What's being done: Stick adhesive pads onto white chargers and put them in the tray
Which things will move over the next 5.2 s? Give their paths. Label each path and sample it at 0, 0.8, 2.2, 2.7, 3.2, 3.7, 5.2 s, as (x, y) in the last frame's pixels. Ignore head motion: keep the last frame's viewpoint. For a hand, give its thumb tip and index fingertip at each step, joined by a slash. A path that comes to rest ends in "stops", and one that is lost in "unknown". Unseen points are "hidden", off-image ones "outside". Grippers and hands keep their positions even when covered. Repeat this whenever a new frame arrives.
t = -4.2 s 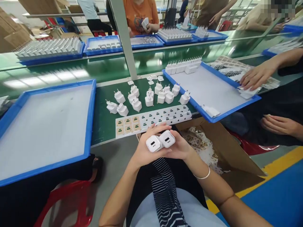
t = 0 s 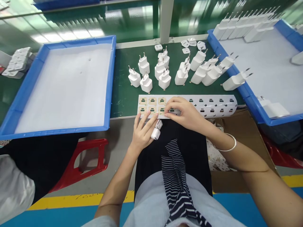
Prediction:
white USB charger: (158, 125) (158, 124) (191, 127) (190, 128) (190, 128) (190, 127) (180, 123)
white USB charger: (155, 134) (156, 134) (179, 139) (178, 139) (178, 139) (179, 140) (169, 133)
tan adhesive pad: (161, 110) (162, 110) (200, 131) (197, 131) (197, 131) (197, 130) hidden
left hand: (155, 128)/(160, 120) (156, 129)/(160, 121) (194, 135)/(197, 122) (191, 133)/(196, 122) (190, 133)/(196, 121) (190, 133)/(195, 121) (185, 130)/(184, 117)
right hand: (166, 113)/(167, 116) (167, 109)/(169, 113) (201, 126)/(205, 132) (199, 128)/(203, 132) (199, 127)/(202, 131) (197, 126)/(203, 133) unknown

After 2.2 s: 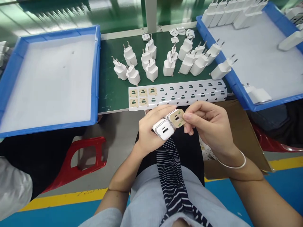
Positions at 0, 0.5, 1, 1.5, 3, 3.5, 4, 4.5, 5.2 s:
white USB charger: (174, 117) (173, 118) (173, 118) (173, 117) (165, 114) (171, 118) stops
white USB charger: (163, 129) (162, 129) (162, 130) (163, 130) (155, 124) (159, 130) stops
tan adhesive pad: (177, 119) (175, 119) (174, 119) (175, 118) hidden (170, 118) stops
left hand: (178, 125)/(179, 112) (175, 123)/(178, 111) (174, 123)/(178, 111) (174, 123)/(177, 111) (171, 121)/(168, 108) (176, 125)/(176, 111) stops

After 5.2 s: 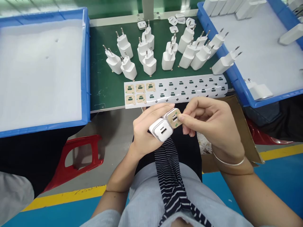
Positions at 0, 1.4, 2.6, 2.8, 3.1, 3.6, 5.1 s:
white USB charger: (173, 117) (149, 120) (102, 86) stops
white USB charger: (161, 130) (138, 128) (149, 128) (148, 127) (150, 127) (150, 127) (154, 118)
tan adhesive pad: (175, 118) (150, 120) hidden hidden hidden hidden hidden
tan adhesive pad: (151, 87) (151, 87) (155, 96) (155, 96) (156, 95) (155, 95) (162, 119)
white adhesive pad backing sheet: (176, 90) (176, 90) (182, 97) (181, 97) (182, 98) (182, 99) (181, 90)
left hand: (176, 124)/(178, 110) (156, 127)/(152, 114) (138, 125)/(153, 107) (138, 125)/(153, 108) (139, 125)/(153, 110) (140, 125)/(153, 114) (154, 127)/(163, 113)
right hand: (173, 120)/(186, 122) (156, 100)/(160, 101) (161, 102)/(156, 100) (161, 100)/(159, 103) (160, 93)/(161, 96) (157, 97)/(160, 100) (168, 113)/(174, 120)

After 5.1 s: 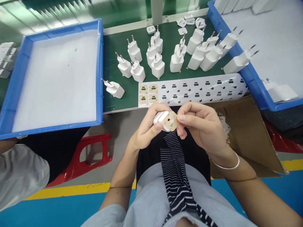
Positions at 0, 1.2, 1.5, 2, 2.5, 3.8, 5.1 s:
white USB charger: (163, 120) (164, 122) (165, 123) (165, 122) (169, 120) (167, 124) (169, 126)
tan adhesive pad: (170, 122) (171, 124) (171, 125) (172, 125) (178, 125) (169, 126) (172, 129)
left hand: (162, 129)/(171, 115) (168, 135)/(175, 119) (170, 137)/(176, 120) (170, 136)/(176, 119) (175, 135)/(178, 117) (161, 125)/(173, 121) (165, 128)/(176, 122)
right hand: (177, 116)/(182, 123) (175, 119)/(181, 125) (176, 121)/(181, 126) (175, 122)/(184, 127) (180, 134)/(186, 137) (175, 125)/(183, 127) (177, 128)/(186, 130)

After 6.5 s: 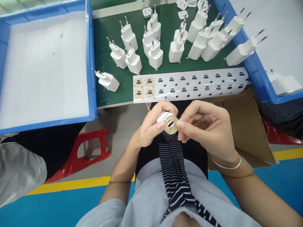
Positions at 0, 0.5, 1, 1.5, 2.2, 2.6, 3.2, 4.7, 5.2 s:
white USB charger: (167, 121) (167, 121) (165, 119) (164, 121) (163, 121) (161, 124) (121, 75) (115, 67) (115, 67)
tan adhesive pad: (170, 124) (170, 123) (168, 121) (166, 124) (164, 121) (163, 125) hidden hidden hidden
tan adhesive pad: (150, 93) (150, 93) (150, 93) (150, 93) (150, 93) (150, 93) (150, 93) (144, 88) (144, 87)
white adhesive pad backing sheet: (190, 85) (190, 85) (190, 85) (190, 85) (190, 85) (190, 85) (190, 85) (183, 80) (181, 82)
left hand: (167, 127)/(174, 118) (175, 132)/(174, 119) (171, 129)/(172, 118) (171, 123)/(171, 119) (180, 129)/(166, 117) (178, 133)/(164, 119) (124, 83)/(127, 69) (133, 101)/(131, 91) (141, 99)/(138, 86)
right hand: (172, 130)/(182, 129) (170, 129)/(182, 128) (168, 128)/(185, 122) (167, 127)/(186, 111) (167, 116)/(175, 115) (159, 120)/(169, 116) (166, 116)/(170, 118) outside outside

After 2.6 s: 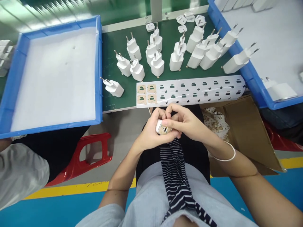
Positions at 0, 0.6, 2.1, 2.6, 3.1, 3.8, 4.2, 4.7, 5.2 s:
white USB charger: (162, 127) (126, 83) (121, 75) stops
pair of white USB chargers: hidden hidden outside outside (212, 102) (178, 131) (152, 126) (144, 123) (145, 121)
tan adhesive pad: (151, 98) (151, 98) (147, 94) (147, 93) (149, 99) stops
white adhesive pad backing sheet: (191, 91) (191, 91) (180, 89) (180, 90) (187, 92) stops
left hand: (178, 137)/(165, 123) (128, 90)/(131, 77) (136, 106)/(135, 97) (143, 104)/(142, 93) (212, 127)/(211, 67) (181, 135)/(192, 114) (164, 129)/(153, 120) (142, 122)/(149, 115) (143, 120)/(149, 116)
right hand: (160, 123)/(170, 120) (167, 120)/(171, 122) outside outside (235, 81)/(196, 90) (175, 106)/(180, 127) (162, 109)/(163, 115) (155, 105)/(153, 104) (153, 98)/(156, 101)

